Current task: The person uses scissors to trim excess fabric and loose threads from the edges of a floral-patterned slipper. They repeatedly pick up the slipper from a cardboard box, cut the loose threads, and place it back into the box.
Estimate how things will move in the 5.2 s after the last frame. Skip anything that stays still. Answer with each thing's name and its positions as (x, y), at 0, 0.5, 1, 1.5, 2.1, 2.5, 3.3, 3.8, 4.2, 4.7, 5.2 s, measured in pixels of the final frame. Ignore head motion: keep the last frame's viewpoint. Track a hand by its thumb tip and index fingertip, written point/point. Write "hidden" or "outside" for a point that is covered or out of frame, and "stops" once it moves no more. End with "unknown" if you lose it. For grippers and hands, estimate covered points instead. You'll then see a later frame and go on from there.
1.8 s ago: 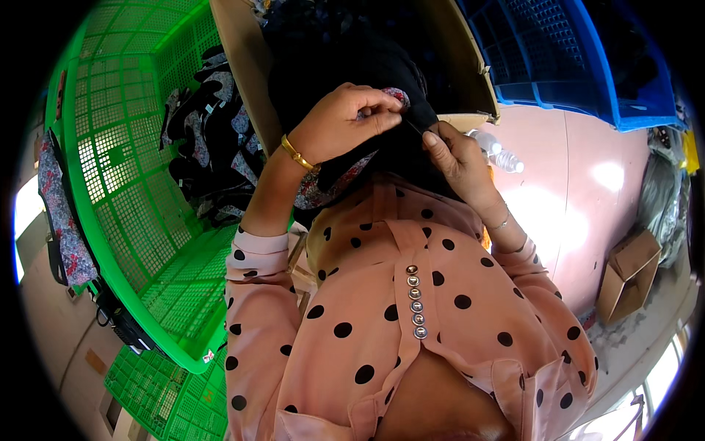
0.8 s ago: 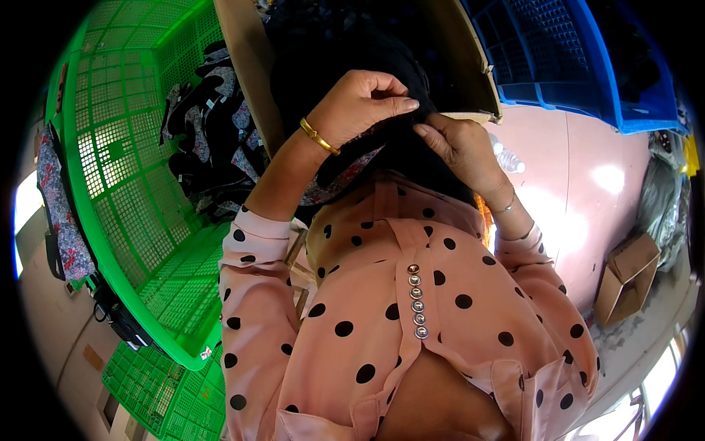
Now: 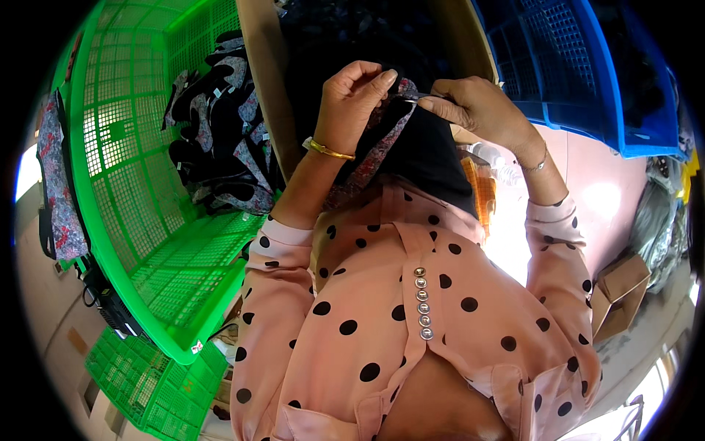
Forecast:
floral slipper with black sole: (372, 146) (376, 142) (374, 121) (388, 168) (434, 197) (399, 215) (387, 212) (374, 193) (369, 197) (386, 208) (393, 185)
small thread-snipping scissors: (423, 99) (423, 96) (433, 82) (420, 119) (472, 108) (431, 166) (426, 181) (480, 58) (398, 169) (407, 149) (416, 128)
left hand: (393, 77)/(391, 76) (392, 76)/(388, 70) (398, 133)/(398, 120) (398, 132)/(404, 120) (424, 185)/(429, 172) (380, 205)/(393, 180) (384, 254)/(404, 197) (366, 237)/(392, 176) (366, 241)/(394, 174) (380, 256)/(407, 192) (395, 229)/(415, 169)
right hand: (421, 110)/(441, 109) (410, 105)/(439, 102) (436, 87)/(431, 109) (420, 137)/(445, 117) (471, 135)/(460, 130) (420, 219)/(403, 196) (408, 191)/(397, 168) (461, 75)/(451, 78) (394, 190)/(392, 169) (460, 116)/(454, 101) (402, 166)/(393, 128)

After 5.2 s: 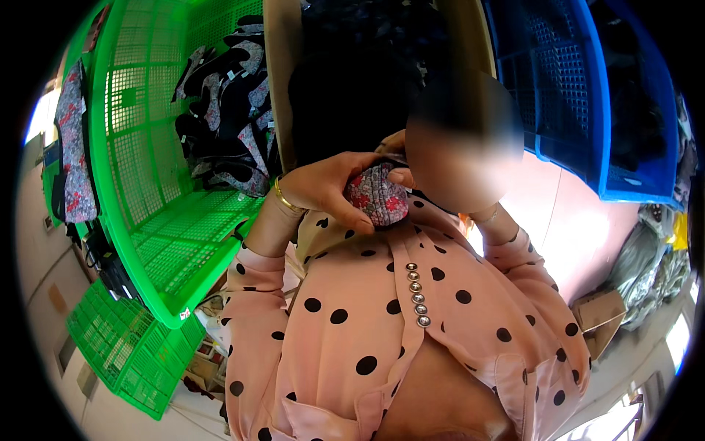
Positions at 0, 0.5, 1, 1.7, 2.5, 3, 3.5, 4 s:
floral slipper with black sole: (378, 195) (392, 207) (373, 219) (361, 211) (385, 202) (386, 158) (388, 124) (386, 149)
small thread-snipping scissors: (407, 148) (419, 131) (421, 171) (437, 143) (406, 181) (410, 143) (415, 101) (414, 134)
left hand: (372, 234)/(400, 184) (380, 248)/(408, 192) (343, 256)/(389, 211) (332, 245)/(376, 201) (356, 239)/(380, 198) (371, 184)/(372, 153) (388, 111)/(387, 93) (368, 130)/(370, 118)
right hand: (388, 180)/(387, 144) (407, 143)/(403, 169) (399, 193)/(396, 196) (409, 150)/(414, 151) (385, 240)/(397, 196) (391, 176)/(403, 152) (406, 117)/(423, 110) (414, 140)/(419, 132)

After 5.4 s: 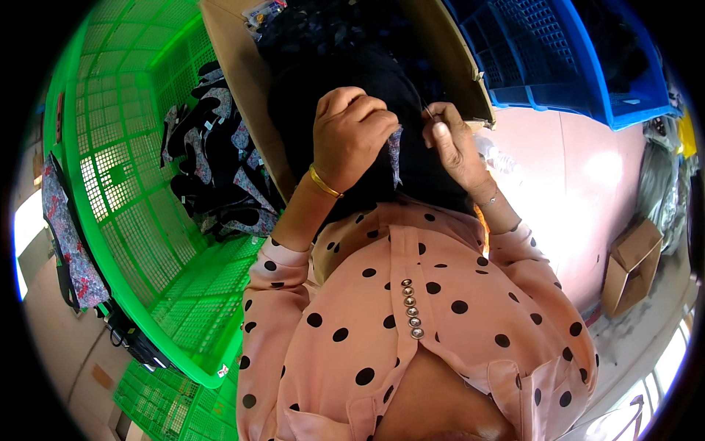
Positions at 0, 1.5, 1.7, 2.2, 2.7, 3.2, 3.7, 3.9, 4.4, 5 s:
floral slipper with black sole: (380, 160) (365, 158) (368, 157) (332, 137) (326, 154) (322, 152) (350, 160) (353, 168) (373, 176) (404, 237)
small thread-snipping scissors: (431, 117) (429, 124) (398, 117) (431, 149) (426, 130) (424, 164) (423, 192) (423, 195) (427, 184) (422, 229)
left hand: (394, 123)/(391, 120) (312, 82)/(294, 57) (355, 148)/(328, 118) (280, 130)/(272, 111) (336, 202)/(308, 160) (318, 152)/(324, 158) (421, 210)/(390, 174) (421, 211)/(392, 179) (403, 232)/(389, 198) (404, 263)/(399, 239)
right hand: (426, 124)/(427, 120) (417, 134)/(423, 118) (387, 130)/(399, 107) (408, 175)/(415, 143) (409, 153)/(405, 154) (394, 198)/(395, 148) (409, 189)/(416, 175) (413, 195)/(417, 181) (412, 196)/(415, 181) (408, 269)/(414, 242)

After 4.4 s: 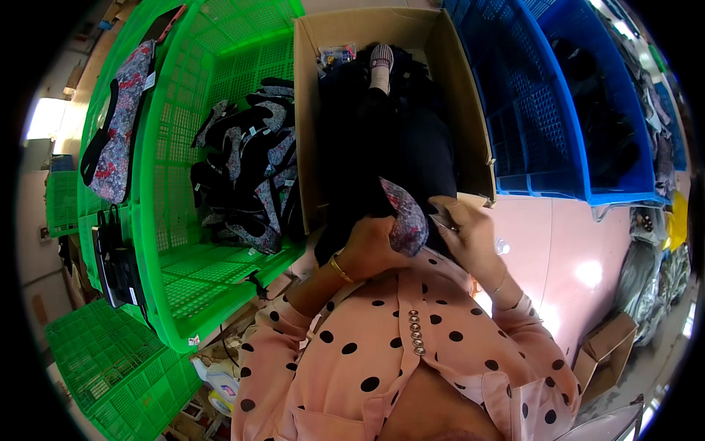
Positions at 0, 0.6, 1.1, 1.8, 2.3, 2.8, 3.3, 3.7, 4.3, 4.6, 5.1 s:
floral slipper with black sole: (397, 212) (413, 262) (411, 219) (397, 182) (401, 162) (405, 177) hidden hidden hidden hidden hidden
floral slipper with black sole: hidden hidden hidden hidden hidden hidden hidden (286, 183) (375, 204) (387, 218) (382, 216)
small thread-snipping scissors: (443, 219) (431, 255) (430, 197) (416, 181) (416, 149) (428, 144) (518, 123) (428, 158) (446, 162) (453, 180) (437, 211)
left hand: (409, 263)/(403, 234) (409, 283)/(407, 265) (404, 226)/(402, 212) (389, 181)/(386, 164) (389, 163)/(390, 141) (359, 149)/(350, 138) (284, 204)/(268, 208) (296, 185)/(281, 176) (399, 211)/(401, 203) (425, 198)/(427, 191) (435, 188)/(427, 188)
right hand: (429, 228)/(435, 215) (414, 285)/(420, 268) (413, 219)/(411, 218) (411, 204)/(412, 177) (406, 159)/(417, 148) (423, 144)/(430, 139) (536, 118)/(511, 124) (415, 168)/(413, 168) (425, 172)/(427, 177) (443, 179)/(439, 185) (435, 213)/(435, 222)

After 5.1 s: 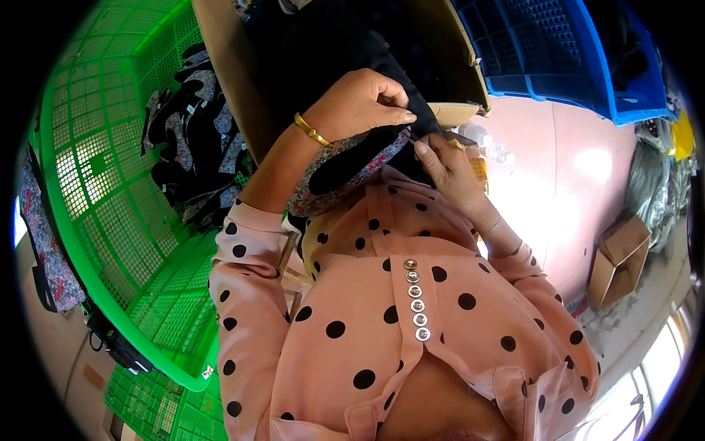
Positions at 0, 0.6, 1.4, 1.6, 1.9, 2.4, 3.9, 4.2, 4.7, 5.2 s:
floral slipper with black sole: (350, 168) (354, 164) (370, 163) (375, 165) (380, 172) (368, 168) (408, 204) (393, 181) (364, 119) (366, 134)
small thread-snipping scissors: (420, 141) (405, 131) (400, 136) (401, 134) (408, 133) (436, 148) hidden hidden (370, 112) (405, 93)
left hand: (409, 117)/(398, 117) (407, 103)/(397, 100) (375, 144)/(376, 135) (378, 146)/(382, 136) (382, 153)/(386, 142) (389, 178)/(390, 160) (405, 263)/(399, 227) (384, 229)/(384, 202) (331, 101)/(319, 92) (330, 106)/(330, 102)
right hand: (417, 146)/(421, 155) (403, 134)/(412, 146) (403, 152)/(420, 130) (402, 149)/(422, 130) (413, 144)/(427, 132) (417, 162)/(422, 148) (425, 233)/(403, 194) (406, 222)/(396, 186) (371, 125)/(373, 105) (401, 100)/(405, 83)

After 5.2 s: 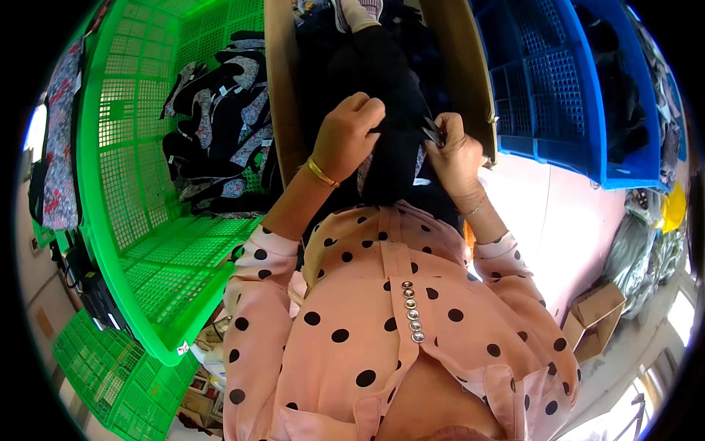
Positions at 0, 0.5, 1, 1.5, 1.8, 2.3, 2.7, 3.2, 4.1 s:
floral slipper with black sole: (392, 160) (394, 155) (395, 156) (395, 155) (391, 148) (396, 152) (397, 156) (396, 153) (378, 181)
small thread-snipping scissors: (434, 132) (438, 104) (442, 110) (427, 129) (436, 107) (446, 99) (443, 103) (450, 100) (440, 189)
left hand: (371, 126)/(375, 122) (382, 129)/(388, 117) (407, 125)/(404, 119) (412, 121)/(409, 120) (372, 84)/(376, 82) (387, 141)/(382, 115) (392, 135)/(393, 125) (333, 106)/(336, 107) (346, 175)/(351, 170)
right hand: (429, 138)/(437, 124) (418, 111)/(425, 117) (441, 115)/(444, 116) (424, 139)/(444, 139) (432, 110)/(439, 117) (431, 110)/(430, 108) (430, 112)/(434, 120) (436, 114)/(440, 119) (416, 203)/(422, 174)

